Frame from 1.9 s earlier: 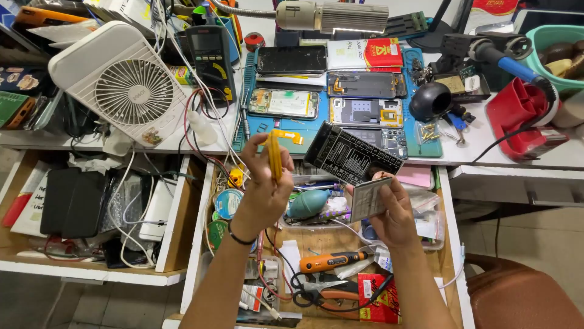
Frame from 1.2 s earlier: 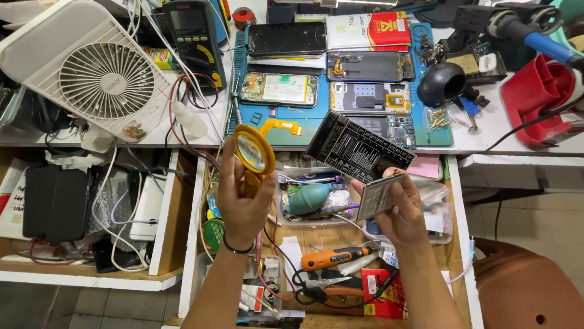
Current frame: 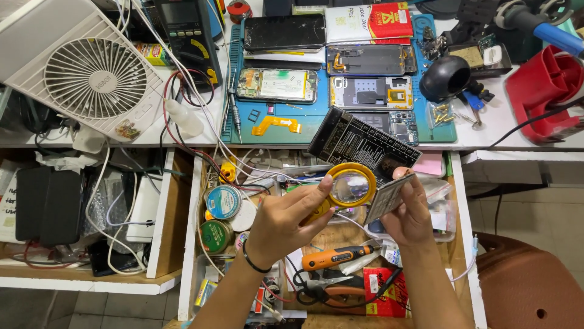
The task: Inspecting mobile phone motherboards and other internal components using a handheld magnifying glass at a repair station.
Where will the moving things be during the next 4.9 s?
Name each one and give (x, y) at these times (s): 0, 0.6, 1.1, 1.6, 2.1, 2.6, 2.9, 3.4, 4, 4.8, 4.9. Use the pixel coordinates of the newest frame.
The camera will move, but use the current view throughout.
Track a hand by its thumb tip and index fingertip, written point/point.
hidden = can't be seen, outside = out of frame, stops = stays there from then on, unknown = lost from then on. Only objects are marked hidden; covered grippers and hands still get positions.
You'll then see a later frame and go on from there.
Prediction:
yellow magnifying glass: (344, 190) (344, 190) (349, 194) (351, 195) (350, 194) (349, 194) (347, 193) (326, 183) (278, 131) (314, 147) (303, 134)
black circuit board with white print: (363, 148) (362, 149) (359, 150) (361, 149) (361, 149) (361, 149) (361, 150) (360, 151) (339, 139) (376, 168) (367, 164)
flat silver phone battery: (390, 197) (388, 199) (389, 204) (391, 200) (391, 201) (392, 201) (392, 201) (391, 200) (372, 214) (378, 200) (375, 203)
left hand: (331, 209)/(334, 183) (332, 208)/(334, 183) (335, 213)/(340, 189) (339, 215)/(343, 191) (335, 213)/(341, 189) (334, 212)/(340, 188) (333, 212)/(339, 187) (326, 205)/(306, 166) (311, 149)/(298, 148) (340, 178)/(318, 171) (333, 164)/(311, 160)
right hand: (406, 185)/(399, 176) (406, 187)/(399, 176) (406, 188)/(400, 182) (408, 186)/(401, 180) (407, 187)/(402, 181) (406, 188)/(401, 181) (408, 188)/(402, 182) (406, 188)/(399, 183) (386, 199)/(378, 195) (398, 187)/(389, 178) (392, 189)/(384, 179)

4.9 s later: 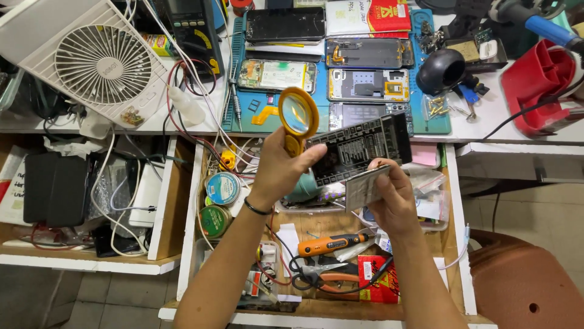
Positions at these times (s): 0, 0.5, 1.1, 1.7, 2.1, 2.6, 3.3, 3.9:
yellow magnifying glass: (297, 121) (278, 85) (241, 135) (330, 157) (329, 160) (322, 156) (325, 158) (338, 165)
black circuit board with white print: (358, 150) (348, 137) (364, 127) stops
flat silver phone battery: (366, 188) (368, 188) (379, 187) (381, 187) (384, 187) (386, 187) (385, 188) (384, 191)
left hand: (325, 149)/(305, 146) (302, 109)/(276, 101) (258, 164)/(237, 133) (318, 181)/(317, 162) (315, 182)/(316, 164) (310, 178)/(308, 160) (311, 181)/(311, 163) (322, 186)/(325, 172)
right hand: (381, 174)/(374, 165) (384, 175)/(376, 166) (396, 175)/(386, 170) (398, 176)/(391, 170) (400, 175)/(392, 168) (404, 176)/(395, 169) (402, 175)/(393, 169) (403, 181)/(396, 175)

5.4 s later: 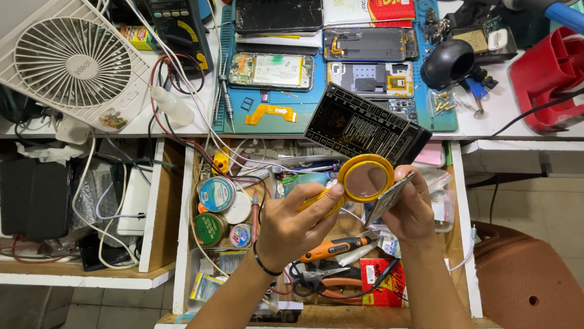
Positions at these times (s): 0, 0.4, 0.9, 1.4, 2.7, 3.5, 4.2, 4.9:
yellow magnifying glass: (356, 184) (357, 185) (361, 192) (359, 196) (361, 195) (363, 198) stops
flat silver phone battery: (391, 197) (392, 200) (399, 206) (405, 209) (410, 211) (411, 212) (411, 216) (410, 217)
left hand: (338, 203)/(345, 190) (336, 204)/(344, 191) (338, 209)/(341, 197) (335, 211)/(337, 201) (336, 214)/(341, 203) (335, 215)/(341, 205) stops
right hand: (410, 186)/(401, 180) (412, 187)/(403, 178) (418, 189)/(405, 184) (419, 195)/(406, 189) (419, 194)/(408, 189) (422, 196)/(411, 192) stops

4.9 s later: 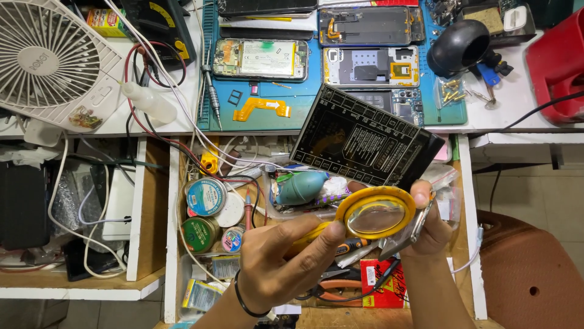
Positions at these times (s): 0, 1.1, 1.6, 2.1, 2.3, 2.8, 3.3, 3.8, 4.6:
yellow magnifying glass: (364, 218) (216, 166) (217, 167) (194, 162) (178, 161) (185, 162) (198, 161) (192, 174) (375, 199)
black circuit board with white print: (367, 138) (340, 152) (339, 158) (306, 145) (270, 121) (284, 130) (313, 151) (340, 124) (380, 101)
flat silver phone battery: (415, 225) (384, 226) (382, 230) (372, 218) (385, 192) (362, 216) (376, 244) stops
left hand: (330, 237)/(339, 230) (259, 172)/(247, 182) (265, 178)/(245, 186) (248, 166)/(227, 175) (231, 156)/(213, 165) (234, 159)/(219, 167) (250, 168)/(230, 171) (232, 215)/(220, 153) (347, 216)/(349, 203)
right hand: (431, 209)/(418, 204) (399, 206)/(387, 207) (396, 210)/(384, 210) (387, 199)/(376, 196) (404, 174)/(393, 161) (367, 202)/(366, 188) (354, 183)/(342, 187) (380, 158)/(332, 166) (415, 162)/(356, 159)

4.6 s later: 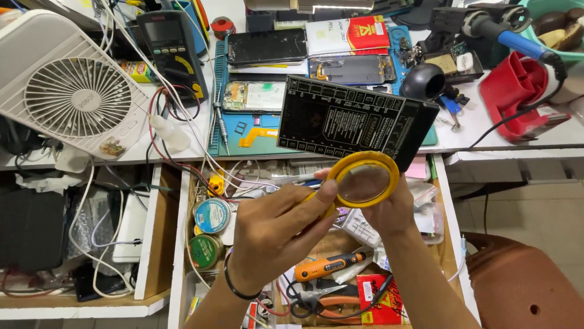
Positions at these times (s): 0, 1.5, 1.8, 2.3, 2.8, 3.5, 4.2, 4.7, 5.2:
yellow magnifying glass: (352, 186) (360, 197) (360, 198) (360, 198) (354, 194) (228, 134) (230, 134) stops
black circuit board with white print: (356, 121) (364, 121) (364, 122) (360, 128) (362, 129) (331, 146) (328, 147) stops
left hand: (334, 205)/(331, 184) (336, 215)/(339, 195) (336, 215)/(339, 197) (337, 217)/(337, 198) (331, 214)/(331, 194) (264, 159)/(248, 145) stops
right hand: (387, 166)/(342, 167) (393, 155)/(331, 169) (393, 154)/(332, 169) (380, 160)/(340, 172) (385, 154)/(345, 172) (343, 176)/(333, 162) (345, 177)/(332, 165) (351, 177)/(340, 168) (347, 173)/(334, 163)

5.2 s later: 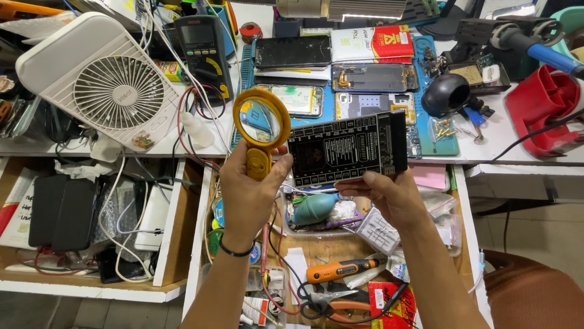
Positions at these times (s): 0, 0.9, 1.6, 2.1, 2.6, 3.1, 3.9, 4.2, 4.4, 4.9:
yellow magnifying glass: (261, 130) (281, 133) (317, 167) (396, 252) (393, 243) (384, 168) (393, 142) (393, 139) (360, 126) (272, 114)
black circuit board with white print: (348, 149) (349, 145) (472, 175) (517, 196) (525, 196) (524, 197) (521, 196) (521, 197) (520, 196) (428, 156)
flat silver phone battery: (380, 231) (380, 231) (380, 231) (382, 226) (383, 221) (375, 157) (378, 139) (379, 138) (376, 155) (376, 155)
left hand: (290, 157)/(275, 142) (303, 167)/(287, 152) (328, 200)/(325, 172) (371, 233)/(376, 233) (374, 251)/(374, 222) (369, 187)/(354, 167) (387, 161)/(368, 148) (383, 160)/(365, 146) (374, 147)/(345, 154) (283, 157)/(261, 116)
right hand: (366, 176)/(353, 166) (364, 173)/(351, 162) (451, 203)/(428, 198) (486, 208)/(466, 201) (491, 208)/(476, 215) (488, 210)/(478, 193) (484, 209)/(468, 217) (484, 209)/(466, 216) (483, 209)/(468, 220) (405, 184)/(385, 182)

